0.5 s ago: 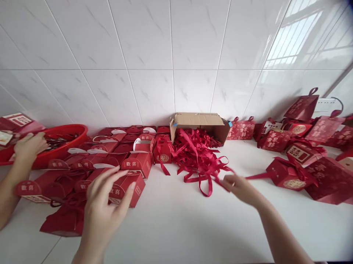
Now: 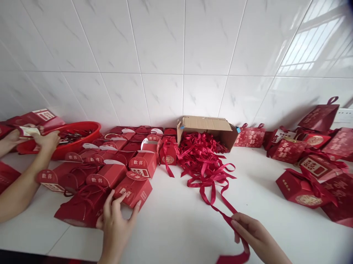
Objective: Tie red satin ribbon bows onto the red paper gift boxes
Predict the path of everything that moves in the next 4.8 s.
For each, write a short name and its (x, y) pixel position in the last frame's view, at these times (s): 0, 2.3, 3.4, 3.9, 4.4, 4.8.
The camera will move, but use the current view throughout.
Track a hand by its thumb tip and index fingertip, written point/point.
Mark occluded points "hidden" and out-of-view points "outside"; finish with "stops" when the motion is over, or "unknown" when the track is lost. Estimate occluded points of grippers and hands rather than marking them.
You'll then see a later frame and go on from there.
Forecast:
small red paper gift box: (133, 191) (176, 191) stops
tangled bunch of red ribbons: (203, 160) (188, 151) (193, 154) (191, 145) stops
right hand: (233, 223)/(233, 233) (203, 155)/(203, 151) (215, 230)/(221, 205) (190, 178)/(192, 166) (200, 158)/(200, 156) (203, 165)/(204, 158)

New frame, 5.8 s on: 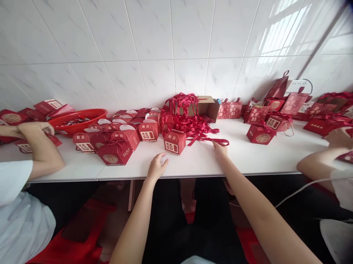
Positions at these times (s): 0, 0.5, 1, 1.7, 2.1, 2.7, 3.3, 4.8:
small red paper gift box: (175, 142) (175, 142) (175, 142) (179, 143) (182, 142) (183, 141) (183, 136) (185, 144)
red satin ribbon: (211, 137) (214, 143) (206, 151) (202, 134) (197, 131) (197, 139) (194, 135) (191, 141)
left hand: (168, 158)/(166, 154) (165, 158)/(167, 155) (166, 155)/(165, 151) (171, 145)/(176, 133) (177, 137)/(179, 137) (180, 137)/(180, 133) (179, 119)/(181, 120) (174, 135)/(172, 136)

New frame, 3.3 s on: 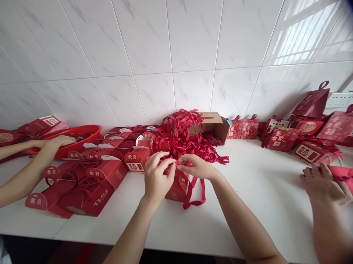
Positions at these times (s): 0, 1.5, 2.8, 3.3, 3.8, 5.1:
small red paper gift box: (178, 186) (180, 196) (176, 205) stops
red satin ribbon: (193, 191) (188, 196) (196, 198) (196, 194) stops
left hand: (172, 163)/(175, 163) (163, 187)/(162, 183) (166, 191)/(157, 201) (165, 193)/(160, 200) stops
right hand: (178, 166)/(178, 167) (169, 182)/(172, 191) (188, 195)/(196, 203) (189, 187)/(193, 195) (195, 199)/(203, 199) (204, 197)/(207, 199)

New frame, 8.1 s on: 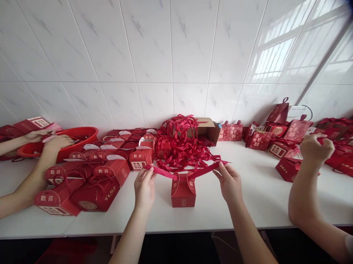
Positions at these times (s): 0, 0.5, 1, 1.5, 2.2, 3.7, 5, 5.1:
red satin ribbon: (196, 174) (194, 165) (186, 152) (183, 164) (184, 168) (186, 183) (190, 186) (191, 185)
left hand: (154, 167)/(152, 170) (172, 146)/(172, 144) (179, 147)/(182, 154) (182, 159)/(183, 148) (160, 163)/(158, 155) (180, 182)/(173, 188) (181, 186)/(174, 189) (182, 187)/(175, 190)
right hand: (219, 164)/(218, 167) (199, 151)/(197, 155) (193, 149)/(190, 151) (189, 159)/(182, 161) (218, 166)/(213, 166) (193, 180)/(198, 191) (200, 187)/(202, 193) (199, 183)/(200, 190)

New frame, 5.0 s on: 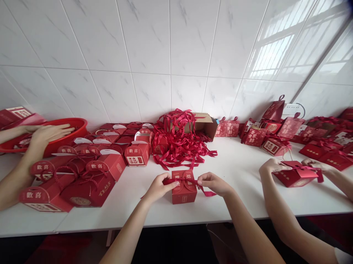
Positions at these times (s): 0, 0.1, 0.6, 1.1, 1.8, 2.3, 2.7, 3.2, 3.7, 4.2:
small red paper gift box: (184, 188) (184, 188) (186, 191) (186, 191) (184, 193) (184, 192) (183, 194) (184, 195) (182, 194) (185, 203)
red satin ribbon: (188, 181) (188, 180) (188, 176) (187, 177) (182, 179) (183, 175) (183, 177) (184, 177) (185, 177) (184, 190)
left hand: (179, 181)/(171, 184) (179, 182)/(172, 185) (187, 177)/(187, 171) (182, 176)/(184, 167) (183, 172)/(179, 186) (182, 177)/(181, 176) (180, 180)/(180, 182) (179, 179)/(180, 180) (182, 182)/(184, 181) (181, 187)/(184, 187)
right hand: (197, 182)/(199, 188) (197, 178)/(197, 184) (190, 177)/(186, 177) (186, 176)/(185, 180) (182, 179)/(180, 181) (185, 177)/(190, 186) (187, 178)/(185, 178) (185, 179)/(184, 185) (186, 177)/(183, 186) (193, 184)/(189, 180)

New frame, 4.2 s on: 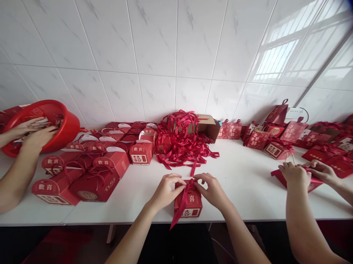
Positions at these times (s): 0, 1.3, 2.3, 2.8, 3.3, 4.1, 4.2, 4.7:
red satin ribbon: (187, 188) (185, 195) (187, 198) (188, 198) (189, 195) (187, 191) (188, 189) (188, 184)
left hand: (184, 185)/(187, 185) (182, 183)/(186, 186) (184, 195)/(184, 194) (185, 194)/(181, 195) (182, 190)/(179, 189) (190, 184)/(188, 186) (190, 183)/(189, 185) (189, 183)/(187, 181)
right hand: (196, 183)/(191, 179) (193, 190)/(181, 191) (189, 193)/(181, 198) (190, 194)/(182, 200) (192, 191)/(184, 197) (193, 183)/(190, 180) (193, 182)/(191, 179) (197, 177)/(197, 176)

